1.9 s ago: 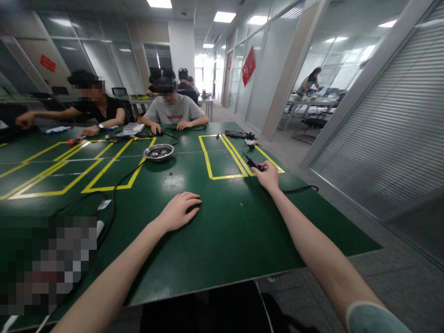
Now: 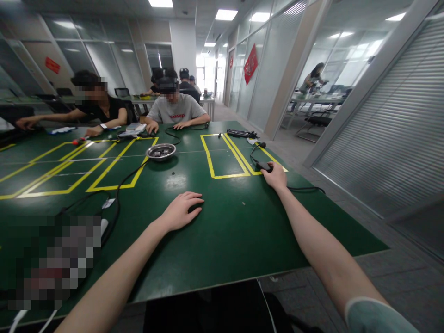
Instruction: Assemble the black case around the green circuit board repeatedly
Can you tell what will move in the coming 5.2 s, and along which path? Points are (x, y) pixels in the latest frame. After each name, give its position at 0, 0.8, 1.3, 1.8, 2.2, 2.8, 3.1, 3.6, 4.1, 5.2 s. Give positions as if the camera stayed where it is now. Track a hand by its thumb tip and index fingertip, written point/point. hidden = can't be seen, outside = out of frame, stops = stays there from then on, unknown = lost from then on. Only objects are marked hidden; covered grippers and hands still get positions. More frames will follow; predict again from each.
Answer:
green circuit board with power cord: hidden hidden (264, 169) (266, 167) (262, 168) (206, 211) (210, 203) (213, 199) (205, 201) (205, 211)
black case top cover: (265, 166) (266, 165) (270, 166) (273, 167) (268, 168) (197, 211) (204, 197) (202, 193) stops
black case bottom tray: (264, 169) (266, 169) (264, 173) (266, 171) (261, 172) (213, 220) (211, 216) (207, 217) stops
left hand: (200, 208)/(205, 203) (200, 208)/(205, 203) (200, 209)/(205, 204) (201, 209)/(205, 204) (201, 209)/(206, 204) (208, 222)/(203, 211) (205, 218)/(208, 204) (203, 213)/(207, 197) (203, 208)/(207, 195) (191, 216)/(182, 214)

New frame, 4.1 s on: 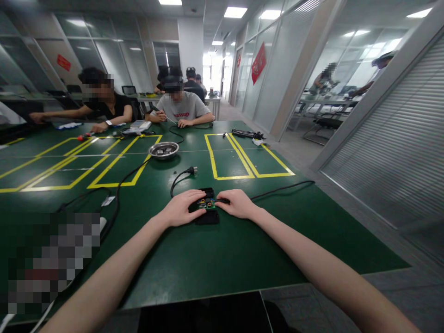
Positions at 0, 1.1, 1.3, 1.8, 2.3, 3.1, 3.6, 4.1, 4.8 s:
green circuit board with power cord: (206, 203) (205, 213) (207, 216) (205, 209) (206, 209) (205, 207) (205, 208) (205, 208) hidden
black case top cover: (205, 191) (205, 191) (205, 191) (205, 191) (205, 191) (205, 191) (204, 194) (204, 197) (206, 206)
left hand: (204, 209)/(208, 197) (191, 218)/(182, 215) (192, 218)/(182, 216) (192, 201)/(182, 209) (195, 200)/(186, 210) (195, 200)/(187, 208) (194, 196)/(194, 193) (195, 199)/(192, 198) (193, 203)/(192, 202)
right hand: (215, 204)/(216, 204) (215, 206)/(224, 213) (215, 207)/(224, 214) (217, 199)/(224, 207) (215, 199)/(226, 208) (215, 201)/(225, 208) (213, 196)/(213, 195) (213, 200)/(216, 197) (218, 198)/(219, 204)

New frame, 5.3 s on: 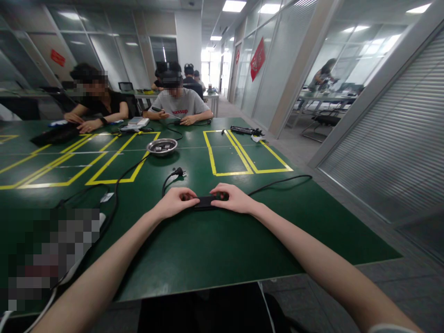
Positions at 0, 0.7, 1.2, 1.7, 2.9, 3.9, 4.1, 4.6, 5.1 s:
black case top cover: (205, 201) (206, 198) (208, 199) (208, 202) (267, 162) (276, 166) stops
black case bottom tray: (205, 208) (206, 204) (208, 205) (208, 208) (266, 165) (269, 169) stops
left hand: (200, 200)/(197, 202) (205, 206)/(196, 202) (209, 207)/(210, 190) (207, 211)/(206, 203) (208, 209)/(213, 203) stops
right hand: (211, 204)/(210, 199) (208, 203)/(207, 196) (212, 191)/(209, 191) (211, 211)/(204, 200) (266, 167)/(270, 166) unknown

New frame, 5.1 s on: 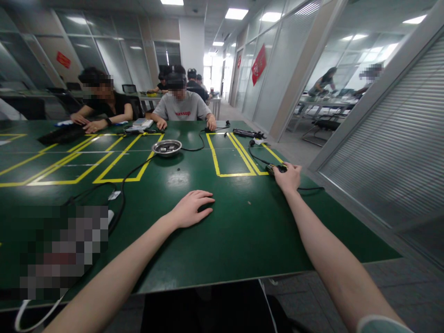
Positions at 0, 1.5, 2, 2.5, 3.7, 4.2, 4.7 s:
green circuit board with power cord: (275, 170) (208, 213) (208, 203) (208, 200) (207, 199) (208, 209) (205, 203)
black case top cover: (282, 168) (201, 205) (206, 187) stops
black case bottom tray: (273, 174) (214, 221) (210, 217) (210, 217) (210, 217) (210, 217) (208, 212)
left hand: (211, 210)/(216, 204) (209, 214)/(206, 206) (208, 216)/(209, 191) (208, 211)/(208, 191) (194, 200)/(189, 202) (194, 209)/(187, 209) (193, 204)/(186, 206)
right hand: (274, 168)/(280, 165) (213, 217)/(201, 207) (216, 208)/(210, 193) (217, 202)/(222, 202) (219, 199)/(226, 199) (222, 204)/(228, 207) (217, 200)/(224, 204)

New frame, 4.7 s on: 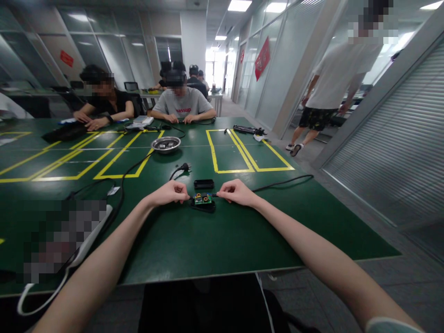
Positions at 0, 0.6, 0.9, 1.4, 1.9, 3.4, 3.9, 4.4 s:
left hand: (190, 200)/(184, 201) (193, 200)/(185, 201) (194, 197)/(186, 200) (193, 197)/(191, 198) (193, 196)/(194, 197) (194, 187)/(195, 187) (195, 188)/(195, 189) (195, 191)/(194, 182)
right hand: (214, 196)/(222, 200) (215, 194)/(223, 198) (216, 191)/(223, 196) (217, 194)/(216, 196) (217, 196)/(214, 196) (217, 185)/(214, 185) (215, 189)/(214, 190) (214, 189)/(214, 189)

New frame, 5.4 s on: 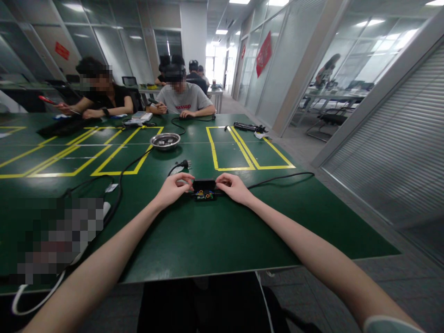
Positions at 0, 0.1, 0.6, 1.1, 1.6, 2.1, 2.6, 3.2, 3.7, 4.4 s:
left hand: (191, 186)/(194, 180) (190, 186)/(194, 181) (188, 187)/(194, 179) (187, 187)/(194, 183) (195, 190)/(195, 191) (200, 192)/(198, 189) (203, 202)/(198, 192) (206, 196)/(202, 192) (206, 197)/(207, 189) (206, 196)/(208, 184)
right hand: (216, 185)/(215, 185) (217, 185)/(215, 185) (218, 185)/(215, 186) (218, 186)/(215, 187) (219, 189)/(214, 191) (211, 197)/(209, 191) (212, 200)/(207, 189) (212, 195)/(213, 192) (209, 197)/(205, 189) (208, 194)/(206, 188)

